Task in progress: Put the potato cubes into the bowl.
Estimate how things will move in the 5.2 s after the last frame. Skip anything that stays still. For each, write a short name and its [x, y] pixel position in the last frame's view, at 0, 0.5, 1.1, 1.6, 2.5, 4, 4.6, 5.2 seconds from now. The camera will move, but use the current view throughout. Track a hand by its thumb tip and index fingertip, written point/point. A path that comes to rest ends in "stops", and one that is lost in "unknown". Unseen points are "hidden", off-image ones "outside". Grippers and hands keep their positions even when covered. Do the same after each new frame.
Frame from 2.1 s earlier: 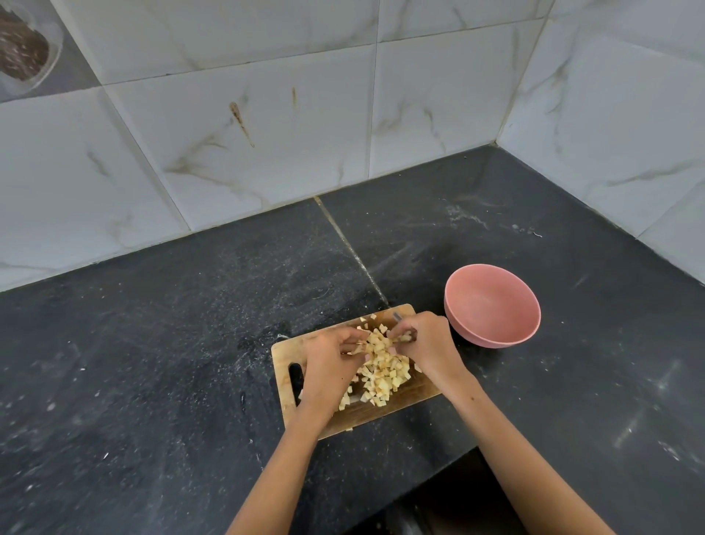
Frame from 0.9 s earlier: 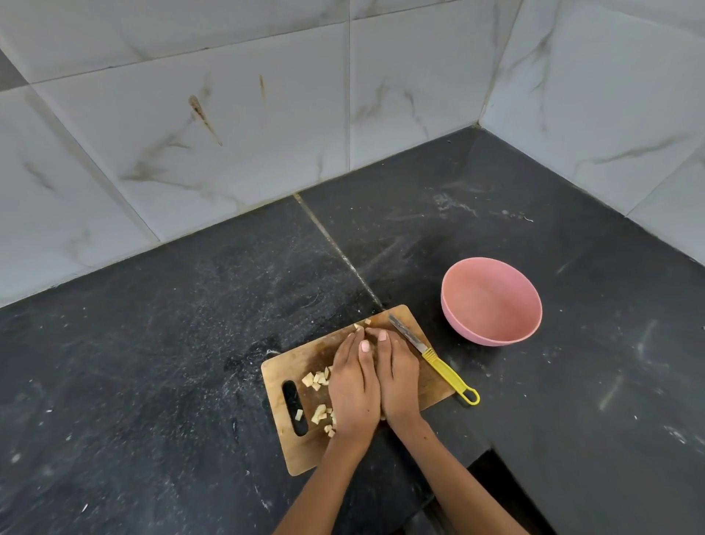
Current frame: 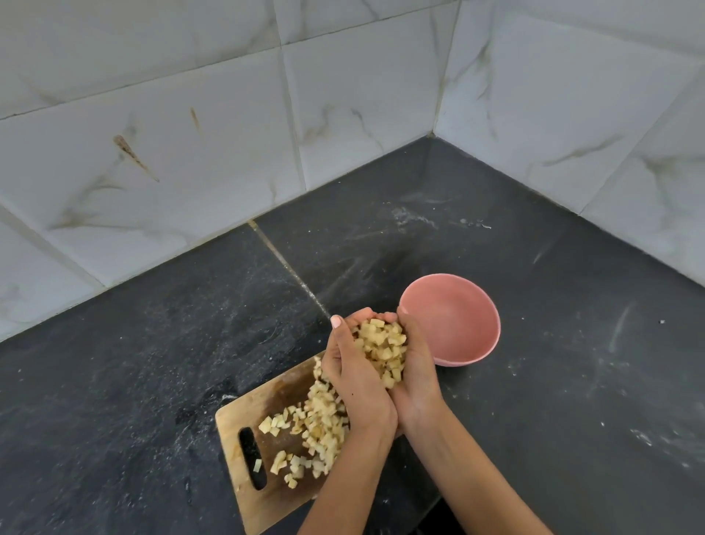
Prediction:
handful of potato cubes: [381, 349] [440, 308] [446, 332] stops
left hand: [343, 320]/[374, 314] [389, 263]/[421, 275] [399, 268]/[437, 269] [397, 263]/[439, 260] [388, 255]/[434, 253] [420, 258]/[442, 259] [405, 273]/[425, 273] [410, 284]/[434, 283]
right hand: [394, 312]/[366, 322] [482, 245]/[457, 260] [447, 286]/[451, 272] [441, 310]/[435, 301] [449, 302]/[446, 296] [466, 313]/[446, 297] [459, 312]/[441, 295] [471, 304]/[459, 298]

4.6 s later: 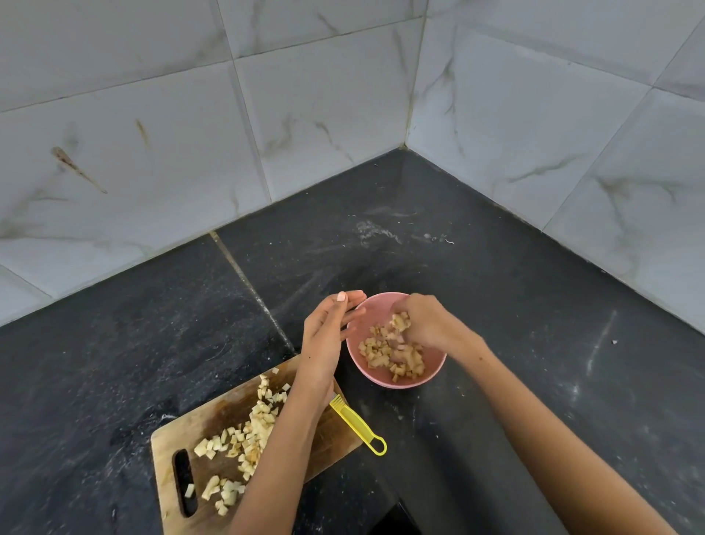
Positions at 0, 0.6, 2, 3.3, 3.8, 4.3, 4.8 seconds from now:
left hand: [343, 294]/[365, 295] [347, 306]/[372, 305] [278, 348]/[304, 342] [185, 480]/[184, 481] [221, 457]/[233, 443] [212, 448]/[201, 414] [234, 427]/[225, 403]
right hand: [408, 332]/[392, 313] [416, 325]/[405, 318] [341, 386]/[322, 380] [210, 514]/[201, 505] [280, 450]/[285, 435] [258, 469]/[277, 425] [250, 400]/[253, 373]

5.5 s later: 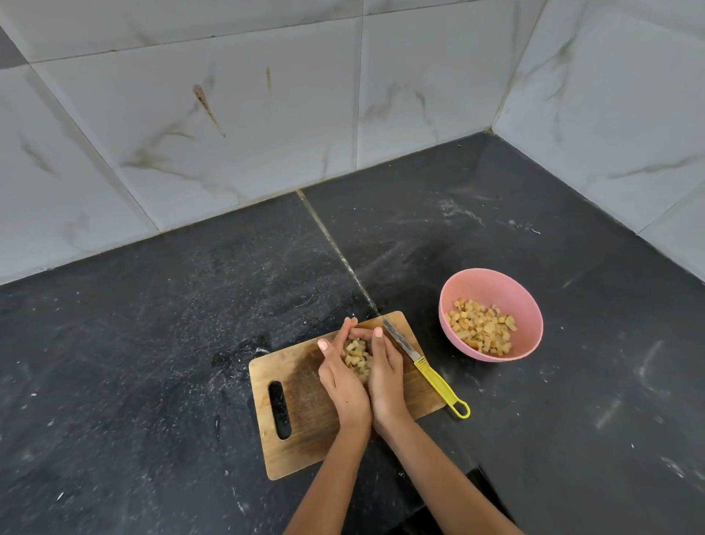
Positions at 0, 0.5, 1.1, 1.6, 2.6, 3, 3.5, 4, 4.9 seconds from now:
handful of potato cubes: [357, 359] [387, 345] [487, 296] [485, 307] [465, 297] [480, 310] [485, 327] stops
left hand: [323, 338]/[351, 320] [347, 304]/[386, 307] [450, 250]/[476, 261] [458, 258]/[487, 264] [450, 265]/[481, 260] [446, 250]/[486, 260] [449, 253]/[488, 266] [462, 246]/[491, 261] [464, 249]/[491, 252]
right hand: [375, 333]/[349, 337] [402, 308]/[380, 318] [555, 241]/[531, 266] [536, 237]/[514, 269] [509, 288]/[501, 270] [475, 295]/[468, 285] [510, 286]/[496, 277] [513, 304]/[498, 299] [497, 313]/[486, 310]

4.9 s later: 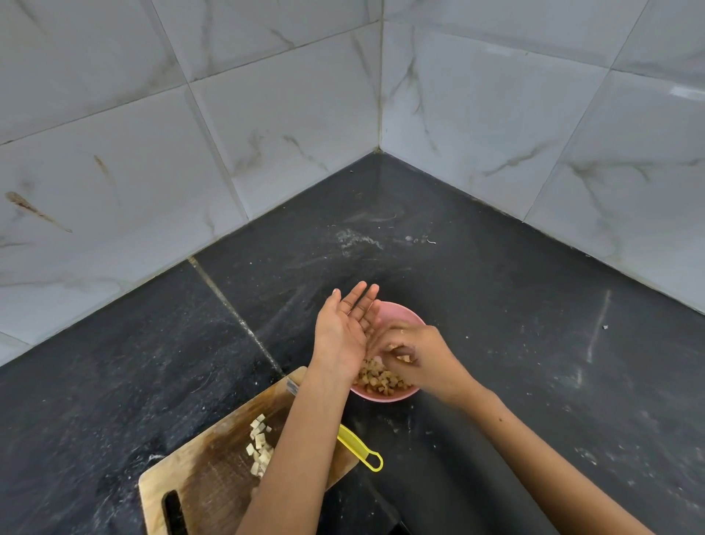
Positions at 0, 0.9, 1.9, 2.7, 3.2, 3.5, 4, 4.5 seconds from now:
small bunch of potato cubes: [259, 445] [259, 445] [259, 445] [259, 445] [251, 447] [280, 434] [294, 399] [392, 330]
left hand: [340, 292]/[367, 288] [344, 308]/[366, 304] [233, 465]/[256, 427] [206, 472]/[211, 441] [226, 483]/[220, 431] [254, 459]/[249, 419] [251, 435]/[250, 434] [235, 432]/[243, 434]
right hand: [380, 353]/[368, 353] [388, 337]/[384, 328] [287, 452]/[267, 440] [238, 493]/[261, 420] [254, 462]/[237, 442] [267, 431]/[266, 426] [287, 409]/[276, 399] [394, 338]/[376, 330]

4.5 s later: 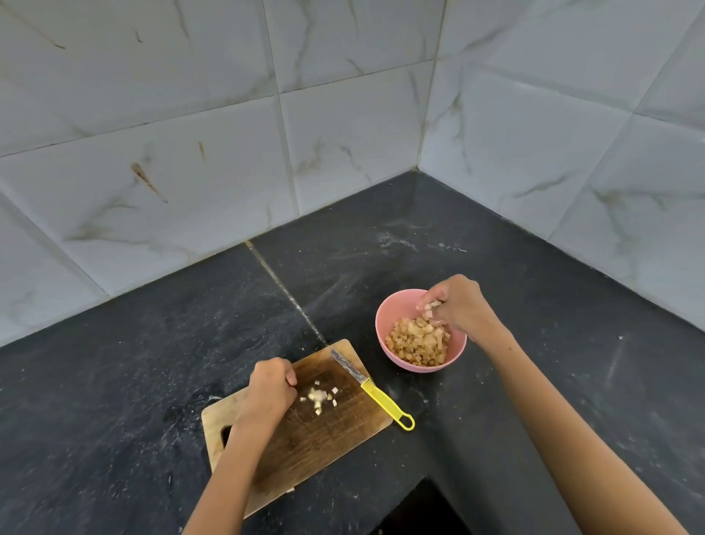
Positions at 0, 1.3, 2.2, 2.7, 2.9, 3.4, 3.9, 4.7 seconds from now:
small bunch of potato cubes: [431, 310] [418, 339] stops
left hand: [284, 386]/[294, 386] [415, 305]/[414, 297] [413, 296]/[421, 287] [390, 307]/[405, 294] [322, 337]/[337, 320] [309, 399]/[325, 378] [275, 395]/[290, 374] [304, 388]/[315, 375]
right hand: [434, 316]/[418, 308] [417, 325]/[416, 302] [446, 312]/[437, 309] [434, 323]/[419, 313] [365, 375]/[347, 369] [340, 408]/[336, 388] [301, 424]/[293, 378] [322, 387]/[317, 379]

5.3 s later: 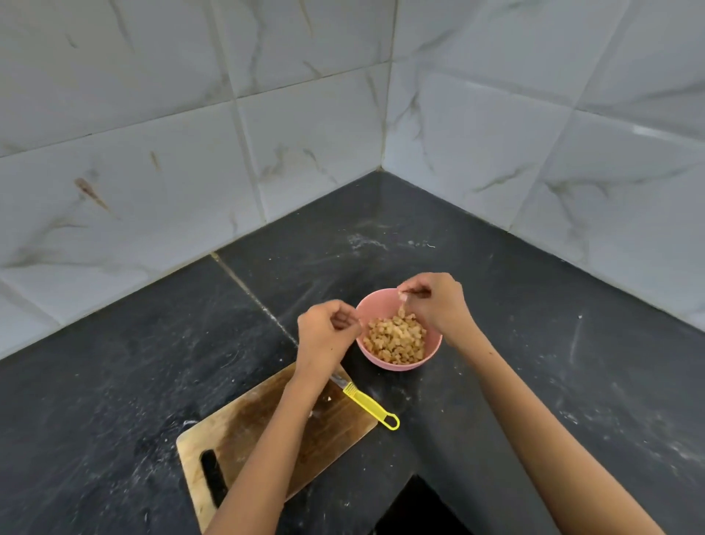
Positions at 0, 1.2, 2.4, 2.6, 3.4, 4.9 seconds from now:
pinch of potato cubes: [403, 302] [393, 336] stops
left hand: [360, 326]/[361, 320] [366, 305]/[374, 296] [284, 411]/[297, 394] [292, 419]/[300, 395] [327, 405]/[329, 384] [317, 405]/[321, 390]
right hand: [407, 300]/[398, 295] [415, 323]/[398, 322] [310, 405]/[303, 388] [311, 404]/[310, 397] [423, 317]/[402, 314] [392, 344]/[386, 339]

